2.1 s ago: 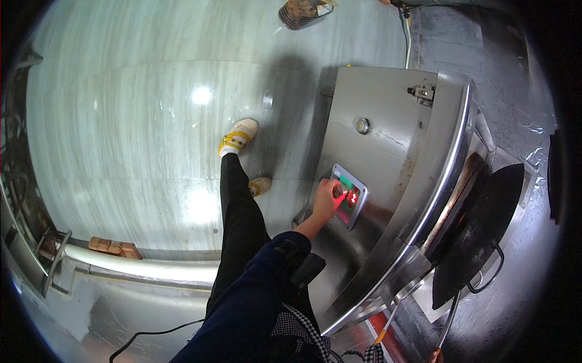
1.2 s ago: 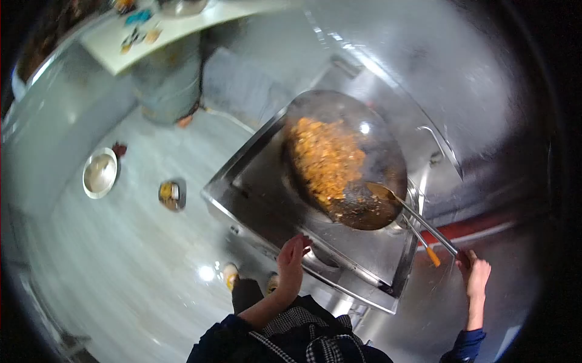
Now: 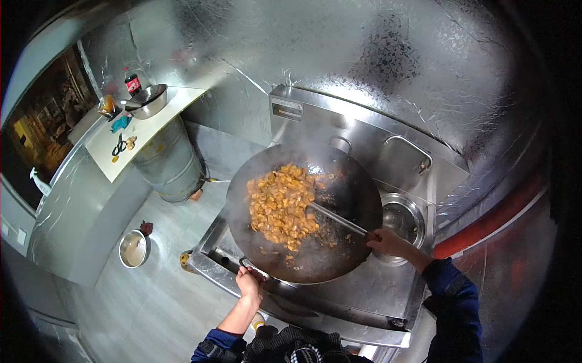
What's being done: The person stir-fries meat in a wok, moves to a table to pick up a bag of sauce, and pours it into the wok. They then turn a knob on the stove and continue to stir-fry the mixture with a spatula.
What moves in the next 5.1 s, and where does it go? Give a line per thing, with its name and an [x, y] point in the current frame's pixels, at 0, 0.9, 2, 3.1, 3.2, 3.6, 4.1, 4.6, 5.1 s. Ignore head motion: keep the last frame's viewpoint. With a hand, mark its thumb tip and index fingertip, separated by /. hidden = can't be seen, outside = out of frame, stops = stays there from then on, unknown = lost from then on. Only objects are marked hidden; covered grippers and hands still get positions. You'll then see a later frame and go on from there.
long metal spatula with orange handle: [335, 217] [320, 242] [307, 247] [346, 225] [351, 235] [385, 215] [340, 212] [357, 280] [388, 209]
browned meat pieces: [282, 205] [262, 221] [292, 208] [286, 206] [286, 207] [283, 221] [288, 220] [262, 235] [275, 212]
right hand: [372, 245]/[373, 244] [350, 272]/[352, 263] [330, 287]/[329, 295] [390, 258]/[392, 252] [408, 265]/[411, 260] [430, 227]/[440, 230] [390, 235]/[391, 226] [420, 311]/[415, 293] [425, 202]/[430, 210]

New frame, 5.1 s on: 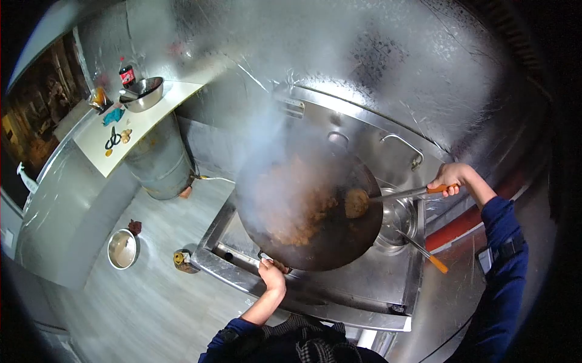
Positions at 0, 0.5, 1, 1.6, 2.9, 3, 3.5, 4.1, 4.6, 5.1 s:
large black wok: [308, 203] [306, 207] [291, 215] [295, 209] [313, 206] [311, 206] [310, 205] [315, 204] [313, 202] [307, 207]
long metal spatula with orange handle: [396, 196] [339, 205] [218, 236] [336, 204] [399, 229] [404, 230] [335, 213] [401, 197] [344, 199] [348, 231]
browned meat pieces: [295, 201] [289, 208] [234, 257] [291, 211] [308, 214] [305, 214] [296, 202] [307, 202] [297, 201] [286, 212]
right hand: [427, 189]/[432, 197] [383, 231]/[384, 222] [244, 223]/[250, 221] [381, 203]/[382, 200] [445, 248]/[446, 237] [449, 236]/[451, 235] [361, 236]/[368, 236] [438, 211]/[440, 204] [378, 215]/[377, 216] [395, 263]/[393, 251]

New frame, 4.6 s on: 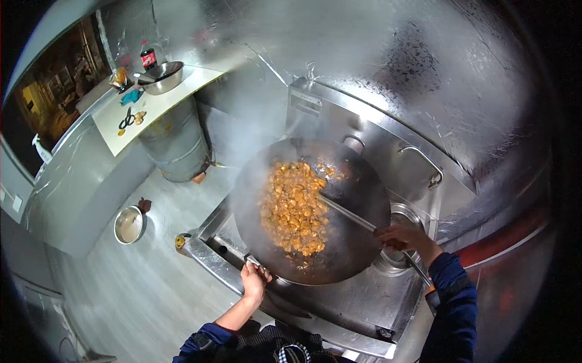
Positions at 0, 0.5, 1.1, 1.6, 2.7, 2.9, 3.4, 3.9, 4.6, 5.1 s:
large black wok: [310, 211] [302, 216] [288, 218] [292, 216] [303, 216] [302, 216] [305, 214] [312, 209] [303, 217] [304, 219]
long metal spatula with orange handle: [346, 212] [342, 249] [297, 277] [321, 195] [365, 249] [372, 275] [350, 233] [360, 214] [358, 280] [339, 235]
browned meat pieces: [295, 207] [280, 217] [251, 220] [256, 222] [297, 231] [293, 228] [301, 217] [309, 203] [275, 226] [288, 219]
right hand: [380, 236]/[379, 237] [386, 294]/[386, 281] [338, 328]/[348, 323] [385, 233]/[381, 206] [440, 289]/[422, 265] [443, 327]/[431, 307] [390, 260]/[387, 248] [399, 230]/[399, 235] [421, 329]/[411, 309] [375, 262]/[379, 249]

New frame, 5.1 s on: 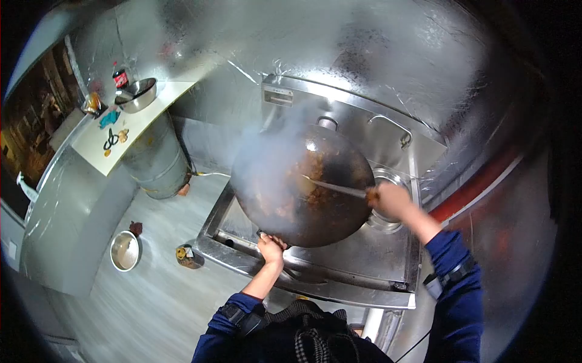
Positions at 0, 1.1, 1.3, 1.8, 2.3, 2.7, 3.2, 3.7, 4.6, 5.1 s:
long metal spatula with orange handle: [336, 188] [320, 200] [345, 210] [312, 171] [373, 196] [343, 204] [374, 177] [336, 195] [331, 181] [342, 216]
browned meat pieces: [291, 184] [290, 188] [303, 190] [303, 200] [293, 194] [299, 193] [294, 185] [291, 194] [285, 179] [296, 184]
left hand: [261, 231]/[270, 236] [259, 231]/[267, 236] [259, 231]/[268, 236] [259, 231]/[267, 237] [249, 224]/[257, 229] [252, 225]/[260, 232] [252, 225]/[261, 232] [257, 230]/[265, 235] stops
right hand: [373, 201]/[372, 192] [366, 226]/[359, 212] [394, 230]/[384, 216] [345, 198]/[343, 186] [436, 242]/[438, 222] [385, 229]/[386, 227] [404, 174]/[402, 186] [387, 216]/[378, 204] [370, 212]/[362, 196] [389, 247]/[385, 230]

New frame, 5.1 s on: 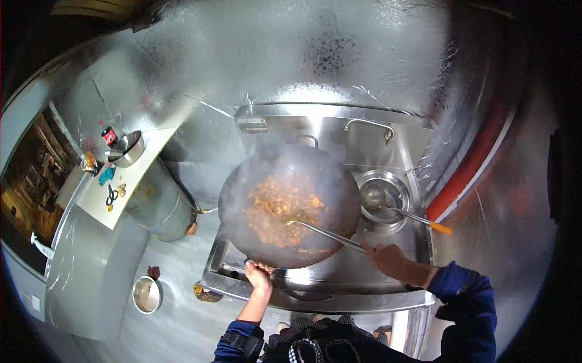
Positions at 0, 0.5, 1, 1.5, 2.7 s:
long metal spatula with orange handle: [326, 233] [343, 212] [330, 227] [324, 230] [324, 230]
browned meat pieces: [282, 209] [285, 211] [279, 198] [269, 204] [269, 204]
left hand: [246, 262]/[256, 264] [237, 274]/[248, 272] outside [168, 357]/[167, 355] [85, 210]/[86, 208]
right hand: [376, 256]/[369, 240] [378, 246]/[374, 229] [364, 273]/[369, 253] [306, 301]/[315, 290] [115, 237]/[118, 240]

